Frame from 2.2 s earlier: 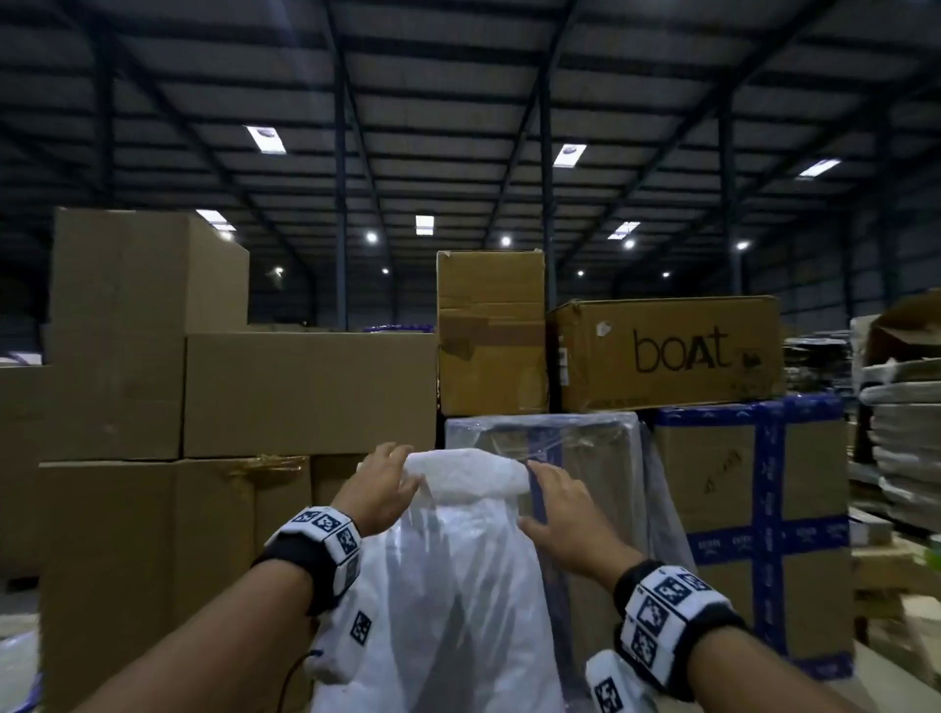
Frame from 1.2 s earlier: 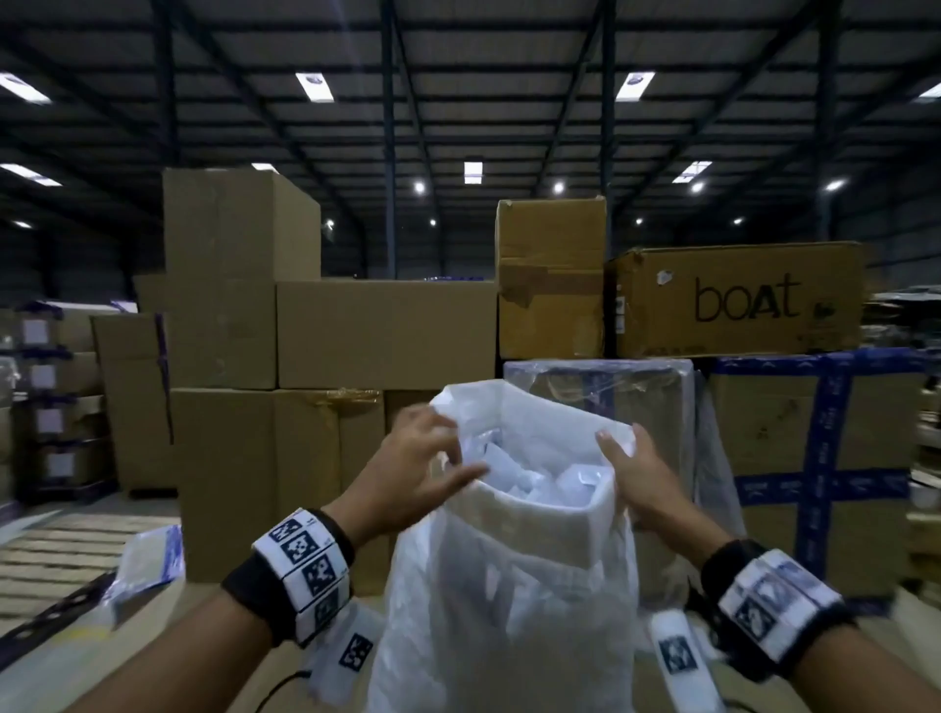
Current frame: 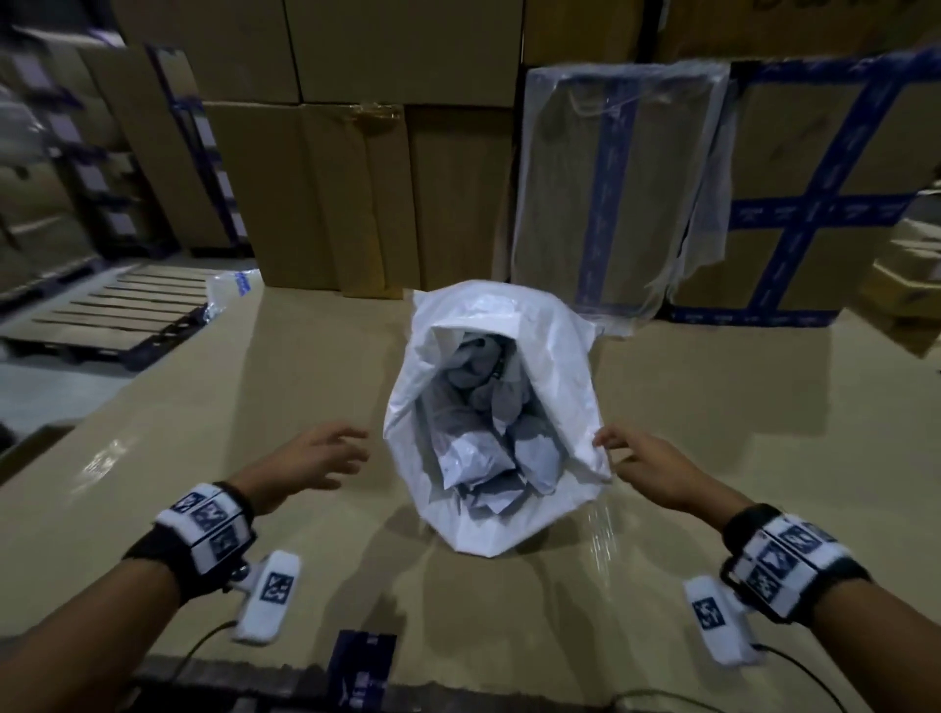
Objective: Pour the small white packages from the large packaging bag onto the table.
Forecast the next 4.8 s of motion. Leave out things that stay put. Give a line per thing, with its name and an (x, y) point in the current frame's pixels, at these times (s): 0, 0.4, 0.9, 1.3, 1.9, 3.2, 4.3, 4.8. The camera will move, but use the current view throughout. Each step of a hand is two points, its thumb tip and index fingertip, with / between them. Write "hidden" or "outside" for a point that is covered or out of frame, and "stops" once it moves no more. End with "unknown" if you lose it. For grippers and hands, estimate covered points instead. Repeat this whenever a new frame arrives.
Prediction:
large white woven packaging bag: (497, 412) (497, 412) (494, 386) (494, 276) (509, 139) (453, 128) (476, 123) (463, 160)
bunch of small white packages: (493, 434) (493, 434) (491, 445) hidden hidden hidden (510, 405) (503, 380)
left hand: (368, 449)/(371, 437) (400, 301)/(407, 332) (467, 313)/(463, 348) (461, 230)/(458, 237) (469, 131)/(469, 137) (416, 129)/(430, 126) (436, 160)/(419, 149) (437, 137)/(439, 120)
right hand: (613, 466)/(596, 448) (580, 312)/(582, 326) (527, 312)/(530, 346) (532, 237)/(546, 226) (557, 185)/(564, 148) (493, 186)/(547, 132) (536, 205)/(551, 183) (527, 117)/(533, 124)

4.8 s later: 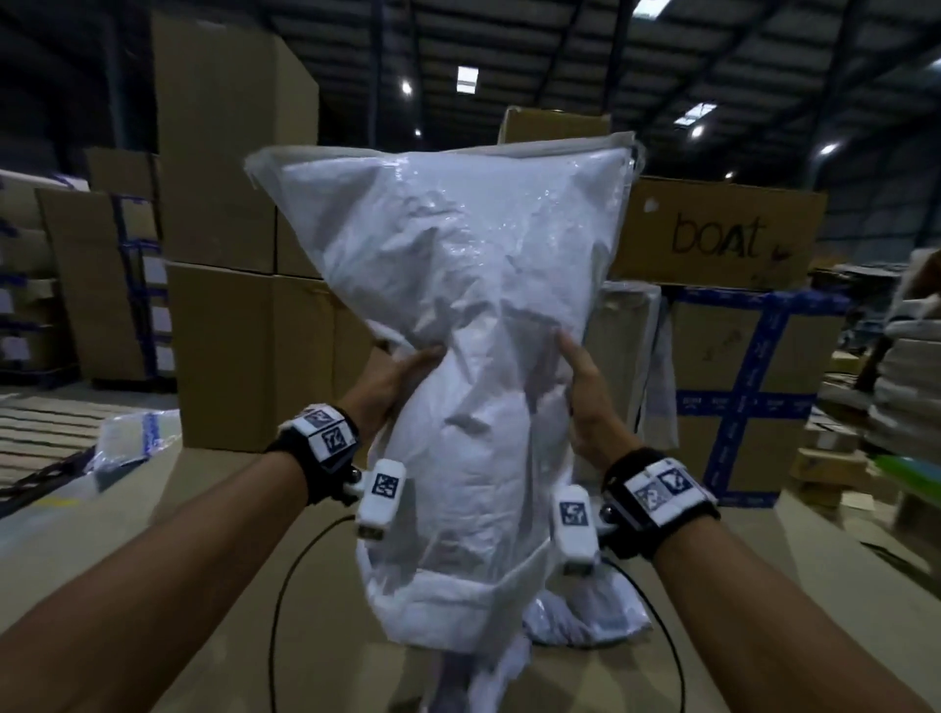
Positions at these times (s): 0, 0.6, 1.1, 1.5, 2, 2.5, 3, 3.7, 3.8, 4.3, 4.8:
large white woven packaging bag: (473, 375) (491, 390) (489, 377) (493, 355) (507, 310) (529, 339) (537, 336) (501, 352) (496, 352) (474, 359) (461, 344)
bunch of small white packages: (522, 647) (570, 631) (551, 637) (456, 692) (464, 707) (525, 672) (543, 685) (507, 641) (507, 641) hidden hidden
left hand: (444, 348)/(443, 329) (412, 294)/(437, 332) (457, 300)/(456, 289) (460, 340)/(465, 338) (449, 303)/(440, 299) (470, 313)/(461, 305) (484, 296)/(466, 304) (463, 293)/(450, 283) (447, 300)/(420, 272) (395, 218)/(422, 246) (403, 242)/(401, 228)
right hand: (536, 340)/(533, 338) (589, 321)/(563, 330) (552, 336)/(548, 334) (533, 342)/(544, 322) (600, 320)/(591, 305) (625, 337)/(611, 330) (619, 329)/(605, 313) (576, 322)/(569, 310) (602, 301)/(597, 297) (598, 255)/(577, 270) (553, 280)/(570, 255)

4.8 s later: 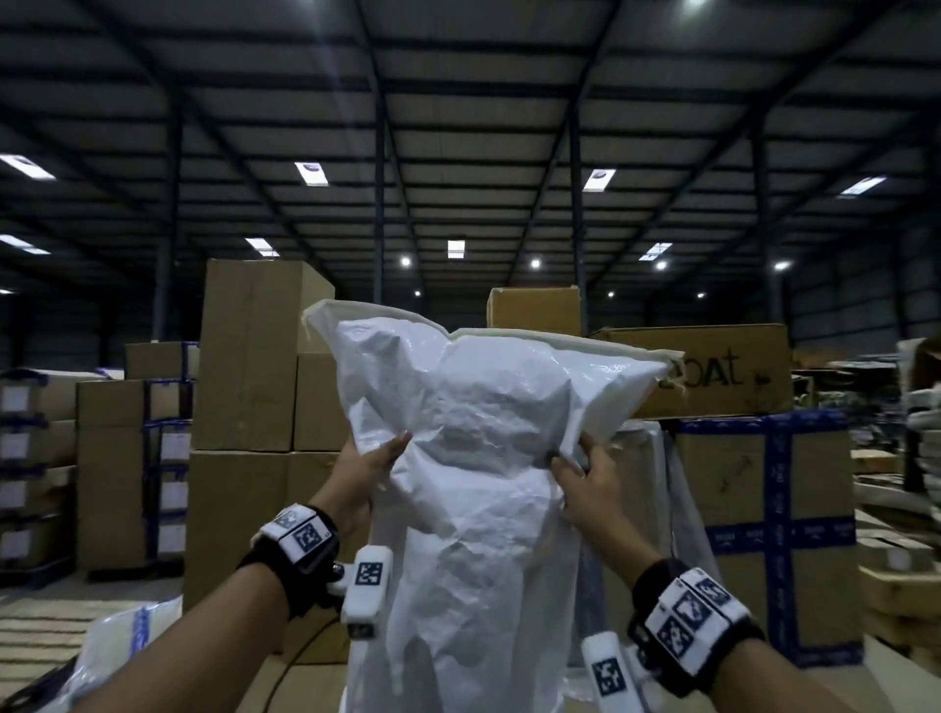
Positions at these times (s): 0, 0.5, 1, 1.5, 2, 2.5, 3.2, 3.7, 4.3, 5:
large white woven packaging bag: (473, 522) (501, 529) (520, 531) (513, 534) (514, 510) (508, 541) (512, 536) (524, 527) (508, 531) (516, 541)
left hand: (413, 433)/(410, 418) (434, 426)/(430, 426) (469, 445)/(468, 451) (451, 416)/(442, 413) (444, 421)/(438, 413) (449, 406)/(464, 416) (453, 406)/(490, 433) (482, 424)/(488, 436) (436, 414)/(454, 430) (453, 430)/(456, 439)
right hand: (551, 451)/(562, 424) (577, 435)/(565, 436) (570, 420)/(568, 415) (601, 437)/(587, 447) (607, 430)/(595, 437) (577, 436)/(565, 441) (579, 421)/(562, 418) (595, 425)/(579, 419) (589, 413)/(576, 407) (578, 426)/(587, 431)

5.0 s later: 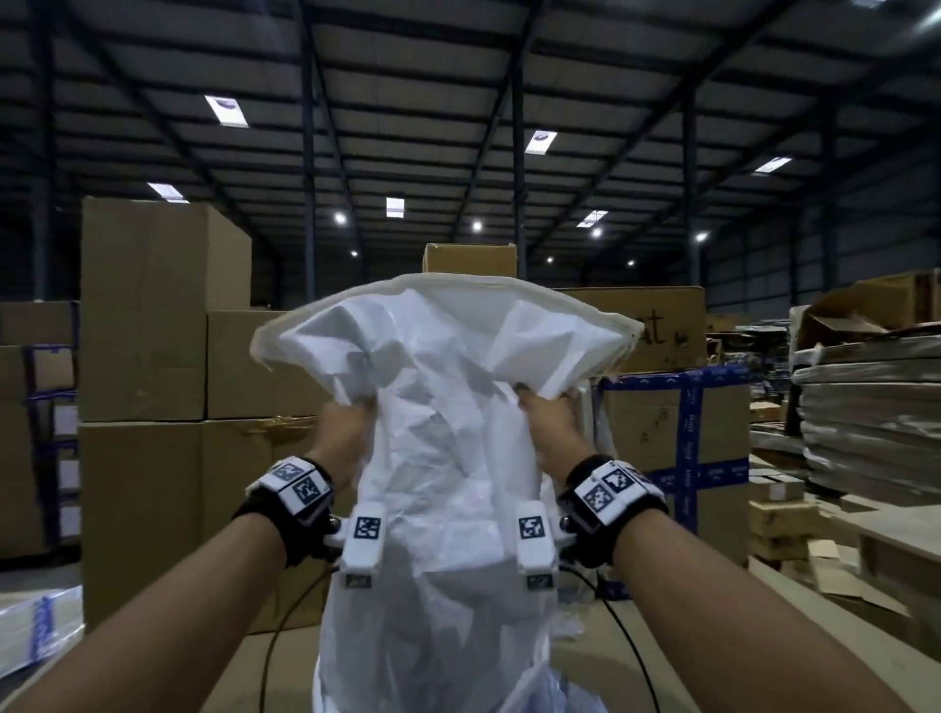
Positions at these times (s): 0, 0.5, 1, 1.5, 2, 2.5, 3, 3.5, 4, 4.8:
large white woven packaging bag: (445, 500) (438, 488) (437, 496) (433, 502) (418, 519) (425, 528) (437, 514) (453, 514) (426, 450) (382, 439)
bunch of small white packages: (566, 695) (566, 695) (566, 695) (566, 695) (566, 695) (566, 695) (566, 695) (566, 695) (566, 695) outside
left hand: (380, 389)/(383, 399) (331, 395)/(321, 403) (336, 402)/(321, 395) (324, 402)/(304, 423) (290, 424)/(290, 457) (306, 467)/(307, 484) (315, 500)/(318, 513) (342, 522)/(334, 514) (285, 461)/(335, 469) (219, 423)/(223, 465)
right hand: (509, 382)/(519, 387) (549, 377)/(567, 392) (548, 385)/(572, 390) (551, 414)/(561, 429) (527, 459)/(533, 473) (538, 473)/(535, 491) (562, 456)/(551, 480) (551, 507)/(547, 509) (554, 453)/(548, 457) (507, 488)/(511, 504)

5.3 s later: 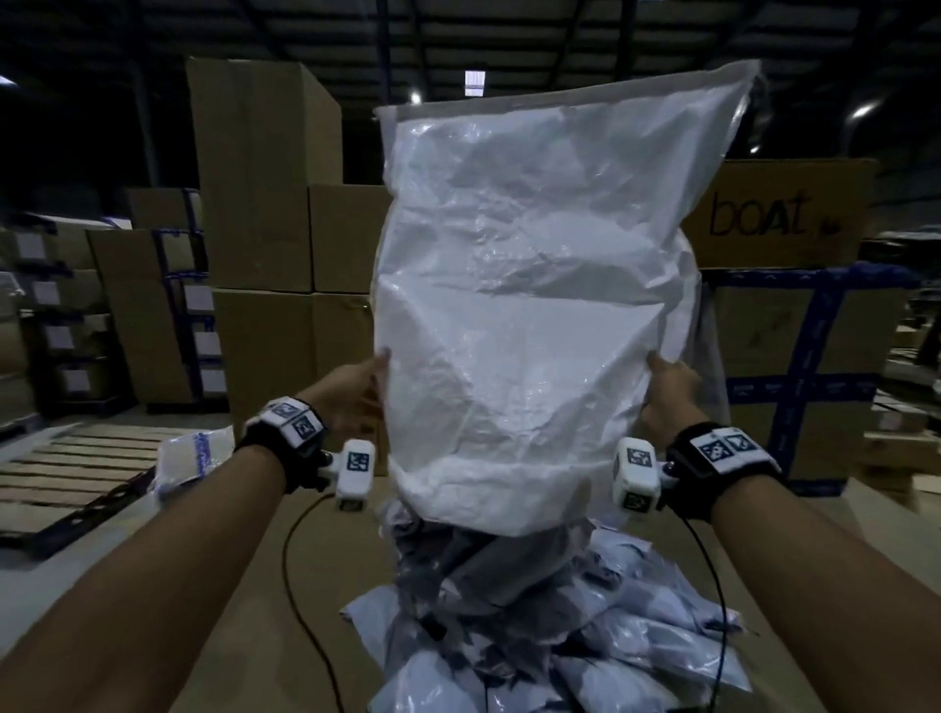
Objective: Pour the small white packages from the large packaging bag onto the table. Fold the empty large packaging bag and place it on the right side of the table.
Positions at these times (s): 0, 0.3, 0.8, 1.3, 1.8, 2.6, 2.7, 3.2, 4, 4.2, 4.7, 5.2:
large white woven packaging bag: (532, 306) (507, 302) (517, 361) (511, 441) (616, 432) outside outside outside outside outside (906, 707) (891, 705)
bunch of small white packages: (537, 617) (535, 590) (511, 586) (557, 626) stops
left hand: (390, 340)/(401, 381) (364, 309)/(385, 336) (361, 348)/(378, 382) (371, 400)/(343, 386) (487, 362)/(489, 349) (845, 586)/(843, 578) (854, 624)/(849, 614) outside/(872, 697) outside outside outside outside
right hand: (638, 352)/(634, 352) (614, 374)/(607, 395) (679, 395)/(673, 389) (666, 448)/(652, 433) (816, 433)/(808, 411) outside outside outside outside outside outside outside

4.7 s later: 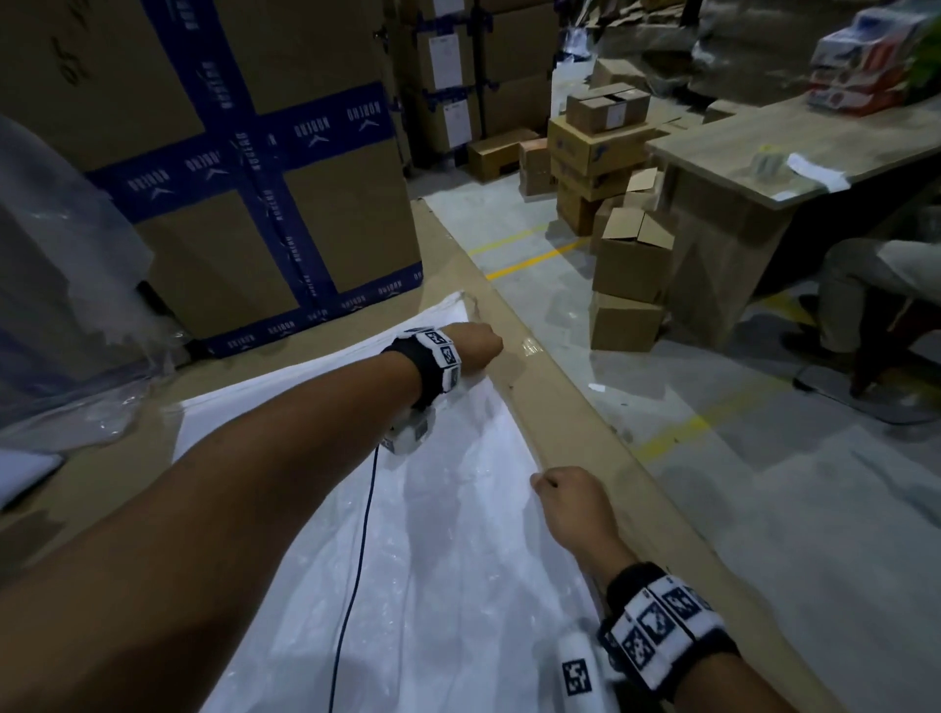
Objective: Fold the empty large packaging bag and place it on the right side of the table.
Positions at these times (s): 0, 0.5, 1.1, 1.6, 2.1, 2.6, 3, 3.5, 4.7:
large white woven packaging bag: (404, 544) (391, 548) (410, 523) (410, 523) (410, 523) (410, 523) (410, 523) (410, 523) (372, 502)
left hand: (465, 361)/(459, 362) (457, 402)/(468, 360) (240, 647)/(225, 556) (240, 655)/(193, 564) (240, 654)/(201, 563) (234, 644)/(194, 576) outside outside outside
right hand: (536, 474)/(557, 502) (552, 472)/(564, 473) (313, 591)/(322, 517) (172, 495)/(170, 462) (184, 500)/(184, 459) (253, 619)/(258, 547) outside outside outside

